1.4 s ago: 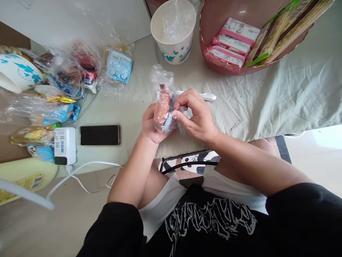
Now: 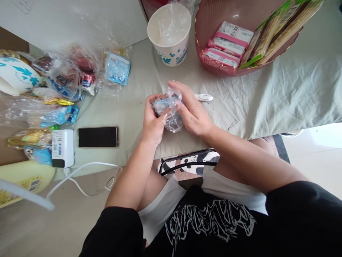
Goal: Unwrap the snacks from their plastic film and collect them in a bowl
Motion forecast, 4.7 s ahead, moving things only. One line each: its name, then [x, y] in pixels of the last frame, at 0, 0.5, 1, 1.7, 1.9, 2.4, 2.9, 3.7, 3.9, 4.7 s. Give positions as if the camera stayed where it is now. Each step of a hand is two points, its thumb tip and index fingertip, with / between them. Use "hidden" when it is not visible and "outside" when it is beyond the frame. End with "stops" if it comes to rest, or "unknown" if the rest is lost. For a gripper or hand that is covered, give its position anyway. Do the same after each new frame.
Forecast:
blue and brown snack packets: [167, 107] [167, 105] [168, 104] [176, 112] [177, 112] [172, 105] [146, 91] [145, 89] [169, 96] [167, 109]
clear plastic film: [171, 109] [167, 102] [165, 101] [173, 108] [173, 107] [168, 102] [144, 89] [142, 84] [176, 96] [183, 102]
white utility knife: [201, 97] [201, 97] [201, 97] [201, 97] [201, 97] [201, 97] [186, 93] [187, 85] [187, 86] [187, 90]
left hand: [173, 104]/[159, 93] [172, 105]/[153, 83] [157, 96]/[158, 97] [170, 114]/[166, 109] [170, 113]/[167, 109] [159, 109]/[160, 106] [138, 99]/[140, 95] [135, 99]/[131, 89] [161, 110]/[145, 86] [160, 103]/[150, 93]
right hand: [172, 103]/[163, 88] [171, 105]/[162, 94] [169, 111]/[161, 93] [177, 105]/[173, 101] [179, 105]/[174, 100] [175, 104]/[168, 92] [193, 95]/[191, 91] [192, 91]/[188, 86] [187, 99]/[178, 83] [204, 87]/[195, 75]

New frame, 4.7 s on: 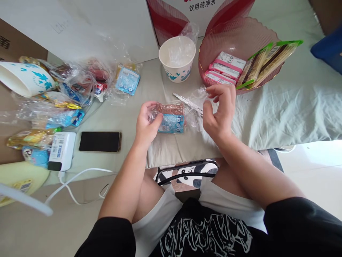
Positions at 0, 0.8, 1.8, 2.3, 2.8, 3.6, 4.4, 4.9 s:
blue and brown snack packets: [170, 119] [174, 123] [170, 119] [172, 124] [171, 120] [168, 117] [170, 103] [153, 110]
clear plastic film: [186, 114] [182, 114] [171, 110] [171, 119] [169, 115] [168, 116] [165, 94] [166, 108]
left hand: [165, 114]/[157, 104] [179, 127]/[169, 107] [168, 119]/[158, 102] [172, 119]/[169, 112] [169, 115]/[165, 108] [164, 121]/[155, 101] [173, 118]/[159, 114] [151, 107]/[151, 94]
right hand: [205, 103]/[198, 93] [190, 116]/[184, 118] [181, 118]/[178, 112] [180, 117]/[178, 114] [180, 116]/[178, 110] [175, 113]/[180, 105] [174, 121]/[176, 111] [187, 116]/[186, 118]

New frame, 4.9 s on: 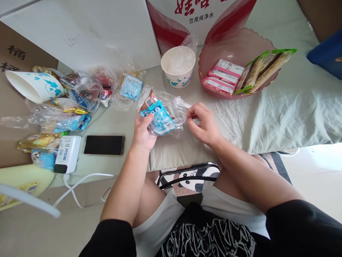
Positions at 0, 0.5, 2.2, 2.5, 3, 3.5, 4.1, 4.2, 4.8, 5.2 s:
blue and brown snack packets: [156, 114] [175, 119] [218, 57] [215, 63] [211, 67] stops
clear plastic film: [168, 113] [167, 105] [152, 109] [153, 109] [153, 124] [167, 120] [168, 124] [166, 122] [167, 117] [164, 117]
left hand: [154, 112]/[154, 99] [166, 113]/[175, 111] [145, 111]/[147, 119] [147, 111]/[148, 120] [150, 108]/[161, 121] [137, 105]/[145, 112] [133, 118]/[131, 109] [129, 116]/[123, 106] [145, 116]/[142, 110] [135, 114]/[131, 105]
right hand: [188, 120]/[187, 122] [172, 127]/[174, 116] [219, 62]/[229, 44] [211, 84]/[213, 55] [174, 121]/[181, 93] [199, 97]/[201, 107] [208, 99]/[214, 94] [208, 101]/[211, 97] [195, 117]/[193, 103] [197, 114]/[195, 102]

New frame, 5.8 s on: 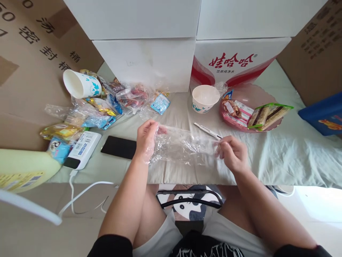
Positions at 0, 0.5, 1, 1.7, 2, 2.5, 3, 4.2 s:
clear plastic film: [184, 145] [201, 173] [196, 143] [197, 153] [195, 147] [195, 144] [199, 143] [174, 129]
left hand: [160, 122]/[158, 130] [183, 133]/[177, 138] [197, 143]/[197, 137] [183, 129]/[185, 139] [190, 136]/[182, 129] [195, 140]/[192, 135] [185, 129]/[184, 140] [173, 127]/[166, 128]
right hand: [222, 141]/[220, 144] [211, 153]/[196, 151] [199, 144]/[199, 146] [214, 137]/[210, 147] [207, 138]/[207, 133] [203, 142]/[205, 141] [222, 133]/[212, 143] [205, 139]/[203, 139]

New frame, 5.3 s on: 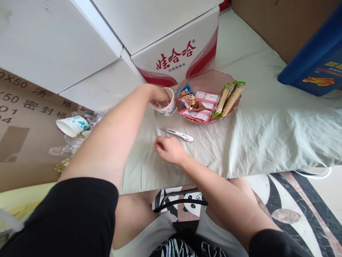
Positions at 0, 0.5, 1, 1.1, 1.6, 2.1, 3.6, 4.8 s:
film-wrapped blue and yellow snack packets: hidden [134, 118] [128, 116] [128, 116] [126, 115] [139, 119] [138, 151] [158, 147]
left hand: [168, 100]/[169, 93] [142, 128]/[137, 119] [137, 125]/[123, 117] [134, 125]/[123, 118] [127, 120]/[122, 113] [137, 118]/[132, 116] [132, 139]/[149, 138] [153, 159]/[164, 138]
right hand: [157, 147]/[155, 149] [157, 157]/[156, 159] [156, 159]/[156, 161] [156, 159]/[156, 161] [156, 158]/[155, 161] [157, 156]/[157, 159] [153, 165]/[149, 147] [157, 150]/[165, 128]

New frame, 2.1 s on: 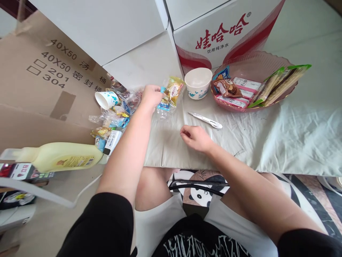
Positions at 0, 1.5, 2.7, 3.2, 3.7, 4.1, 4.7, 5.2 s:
white utility knife: [206, 120] [206, 120] [206, 120] [206, 120] [206, 120] [206, 120] [206, 120] [200, 124]
film-wrapped blue and yellow snack packets: [170, 96] [171, 126] [196, 123] [195, 130] [191, 129] [185, 118] [184, 123] [173, 114]
left hand: [168, 95]/[164, 92] [163, 113]/[177, 116] [185, 133]/[194, 118] [193, 138]/[197, 129] [188, 126]/[185, 111] [180, 121]/[180, 116] [178, 120]/[183, 116] [170, 116]/[170, 112]
right hand: [183, 135]/[181, 137] [178, 142]/[176, 124] [186, 128]/[196, 107] [195, 119]/[199, 106] [193, 129]/[185, 125] [188, 129]/[186, 117] [187, 131]/[183, 126] [203, 120]/[203, 121]

